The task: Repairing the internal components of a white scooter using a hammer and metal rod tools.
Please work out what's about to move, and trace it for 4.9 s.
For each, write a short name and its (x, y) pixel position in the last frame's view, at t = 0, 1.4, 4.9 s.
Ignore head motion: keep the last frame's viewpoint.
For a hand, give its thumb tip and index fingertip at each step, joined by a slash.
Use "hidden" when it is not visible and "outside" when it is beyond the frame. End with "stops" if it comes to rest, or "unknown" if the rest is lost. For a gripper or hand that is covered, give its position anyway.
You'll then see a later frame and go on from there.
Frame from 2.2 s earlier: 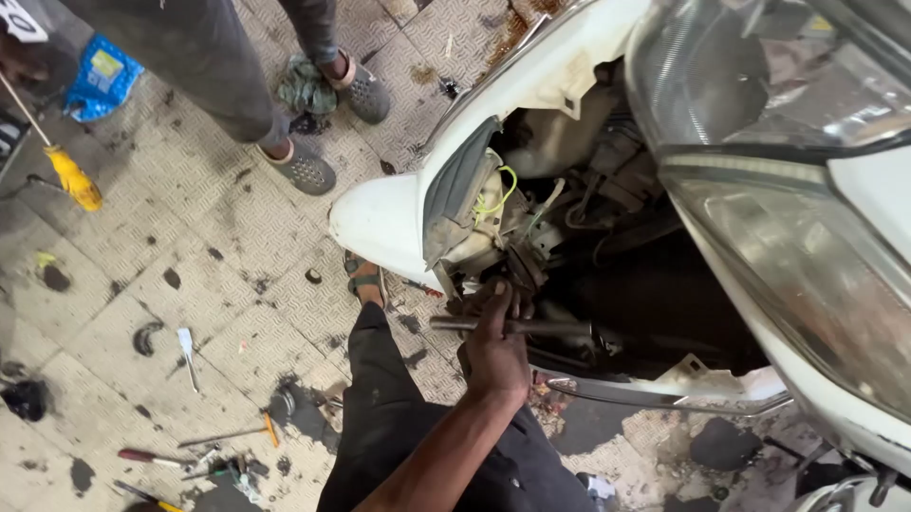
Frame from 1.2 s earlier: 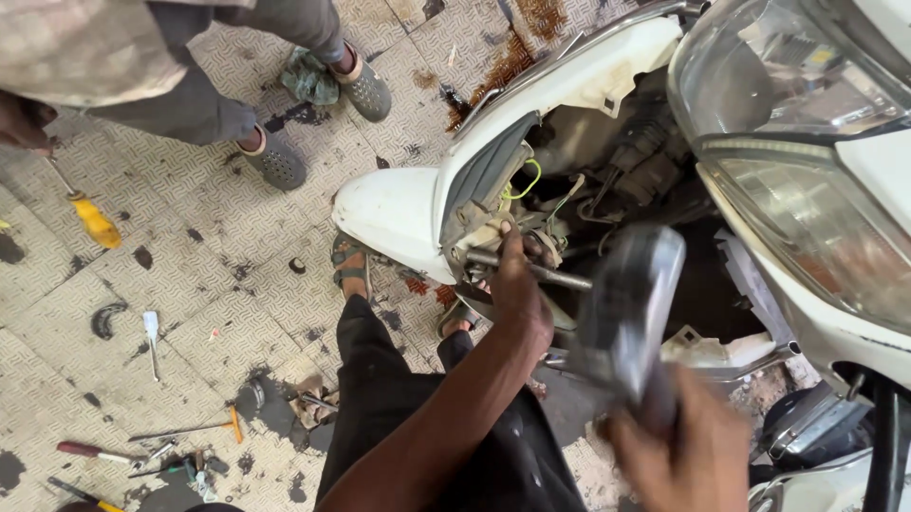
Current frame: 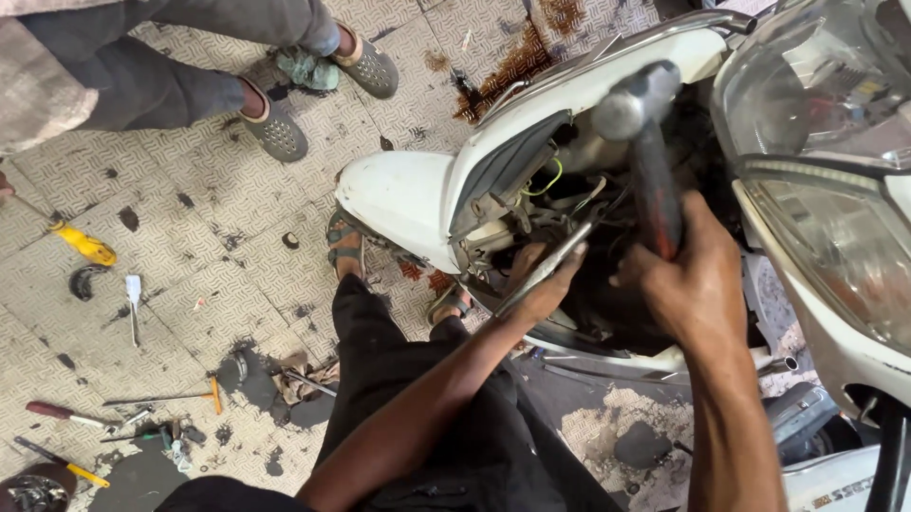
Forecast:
steel T-handle socket wrench: (544, 269) (558, 261) (605, 264)
steel hammer with dark handle: (652, 171) hidden (657, 418)
left hand: (581, 253)/(574, 270) (592, 250)/(571, 275) (639, 259)/(613, 277)

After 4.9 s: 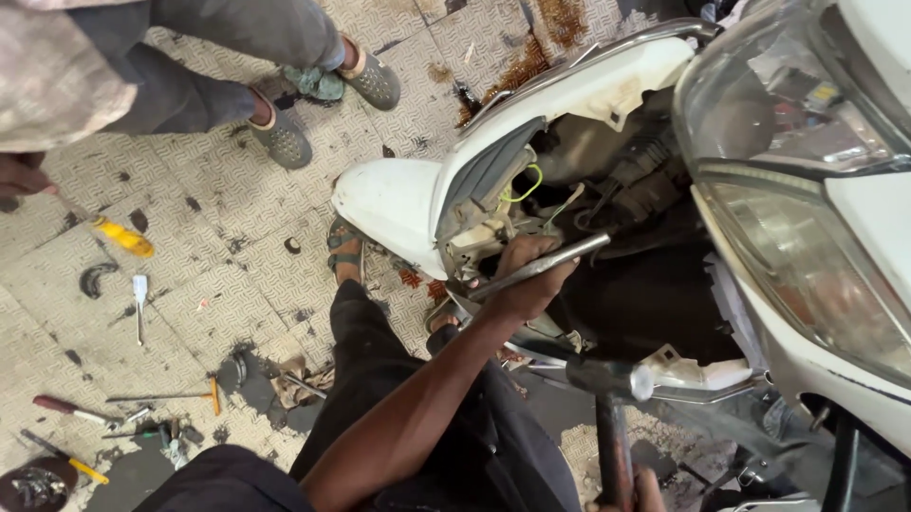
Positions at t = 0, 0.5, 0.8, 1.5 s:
steel T-handle socket wrench: (541, 265) (537, 260) (519, 267) (496, 258)
steel hammer with dark handle: (612, 427) (653, 285) (595, 154) (594, 126)
left hand: (574, 258)/(550, 277) (569, 258)/(566, 263) (551, 252)/(545, 245) (544, 282)/(543, 255)
right hand: (598, 480)/(624, 457) (612, 353)/(635, 338) (587, 234)/(598, 213) (540, 234)/(560, 192)

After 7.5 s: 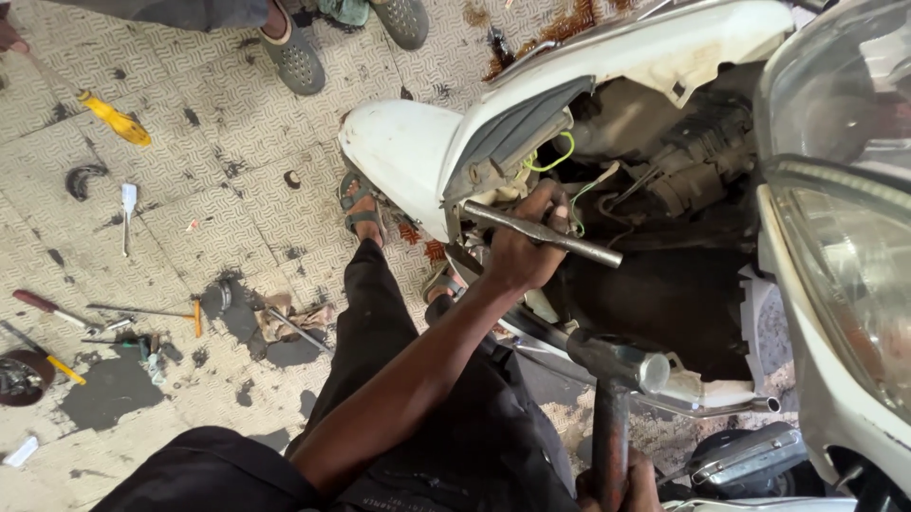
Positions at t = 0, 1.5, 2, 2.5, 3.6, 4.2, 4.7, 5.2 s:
steel T-handle socket wrench: (541, 233) (565, 263) (555, 258) (546, 251) (566, 250) (555, 240) (543, 250) (536, 276)
steel hammer with dark handle: (612, 412) hidden hidden (639, 373) (576, 443) hidden hidden (597, 445)
left hand: (565, 212)/(563, 223) (595, 238)/(587, 187) (584, 220)/(591, 192) (577, 225)/(592, 205) (586, 238)/(593, 227) (582, 240)/(585, 214) (572, 241)/(578, 232) (568, 256)/(562, 272)

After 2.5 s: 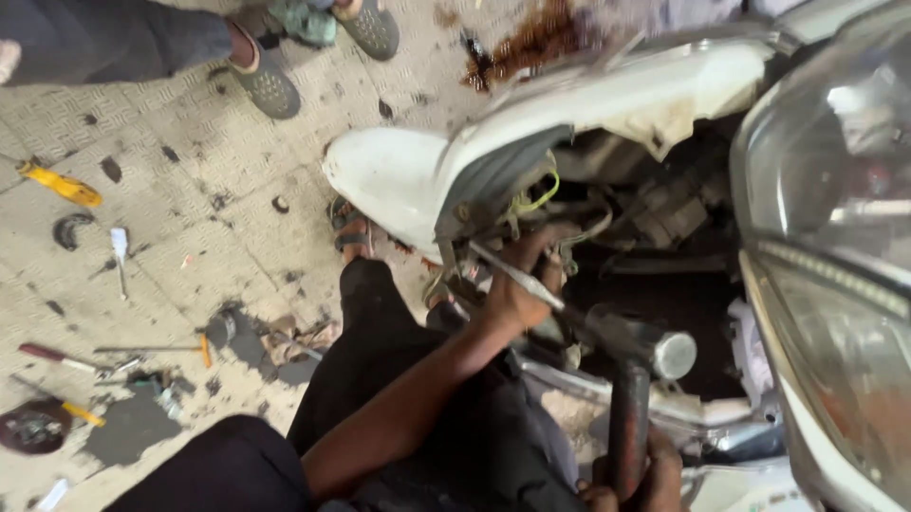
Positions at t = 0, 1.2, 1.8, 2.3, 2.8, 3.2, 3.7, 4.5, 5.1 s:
steel T-handle socket wrench: (524, 280) (549, 276) (537, 265) (521, 279) (511, 309) (506, 304) (547, 290) (564, 252) (565, 218)
steel hammer with dark handle: (629, 402) (557, 482) hidden hidden (599, 461) (596, 453) (593, 449) (588, 440) (588, 440)
left hand: (556, 252)/(571, 231) (568, 263)/(575, 252) (564, 265)/(567, 238) (549, 271)/(556, 260) (543, 289)/(537, 305) (543, 278)/(532, 305) (578, 271)/(565, 297) (604, 221)/(598, 225) (594, 207)/(592, 223)
right hand: (606, 474)/(649, 423) (566, 469)/(596, 461) unknown

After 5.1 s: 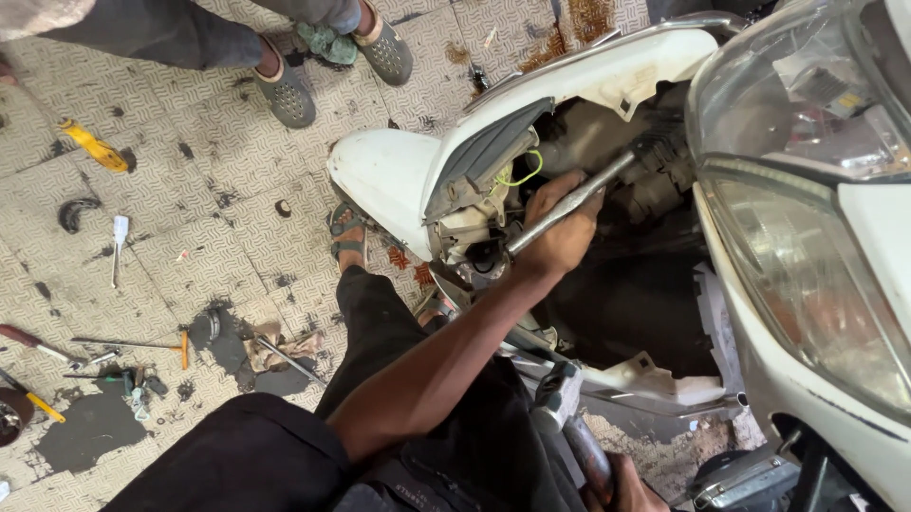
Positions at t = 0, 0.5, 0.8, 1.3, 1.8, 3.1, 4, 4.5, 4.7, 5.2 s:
steel T-handle socket wrench: (571, 201) (566, 239) (567, 233) (568, 223) (573, 219) (536, 189) (595, 245) (583, 217) (588, 212) (568, 209)
steel hammer with dark handle: (581, 438) (581, 424) (579, 423) (597, 416) (620, 420) (515, 337) (446, 342) (449, 353) (447, 356) (458, 364)
left hand: (598, 191)/(595, 206) (596, 218)/(589, 243) (597, 216)/(591, 239) (598, 213)/(590, 209) (591, 218)/(588, 195) (562, 238)/(554, 231) (601, 262)/(581, 257) (598, 246)/(572, 243) (606, 241)/(580, 237) (597, 236)/(573, 235)
right hand: (591, 478)/(609, 450) (590, 474)/(606, 442) (593, 476)/(611, 435) (593, 462)/(607, 425) (594, 470)/(600, 444) (452, 338)/(486, 324) (387, 372)/(412, 353) (401, 376)/(416, 363) (402, 378)/(417, 367) (409, 391)/(429, 376)

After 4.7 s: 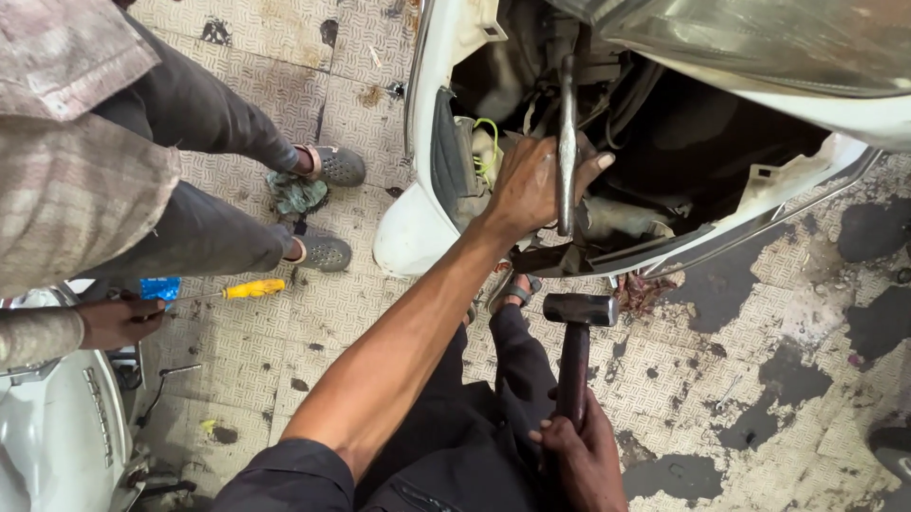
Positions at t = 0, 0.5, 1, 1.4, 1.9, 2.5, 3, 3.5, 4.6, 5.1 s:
steel T-handle socket wrench: (567, 146) (546, 164) (555, 171) (539, 172) (510, 178) (532, 174) (528, 178) (533, 158) (522, 156) (524, 151)
steel hammer with dark handle: (574, 363) (591, 358) (586, 361) (628, 346) (542, 299) (560, 307) (656, 328) (507, 326) (555, 366) (562, 370)
left hand: (607, 158)/(583, 170) (595, 163)/(575, 177) (594, 147)/(573, 169) (585, 165)/(564, 178) (580, 164)/(559, 177) (588, 153)/(566, 166) (579, 162)/(557, 173) (583, 129)/(571, 149) (585, 139)/(560, 153) (576, 137)/(555, 153)
right hand: (554, 421)/(560, 391) (571, 421)/(577, 386) (563, 420)/(578, 381) (586, 408)/(596, 365) (498, 347)/(525, 293) (512, 357)/(535, 314) (555, 353)/(568, 320) (497, 383)/(483, 357) (535, 402)/(520, 380) (511, 409)/(523, 379)

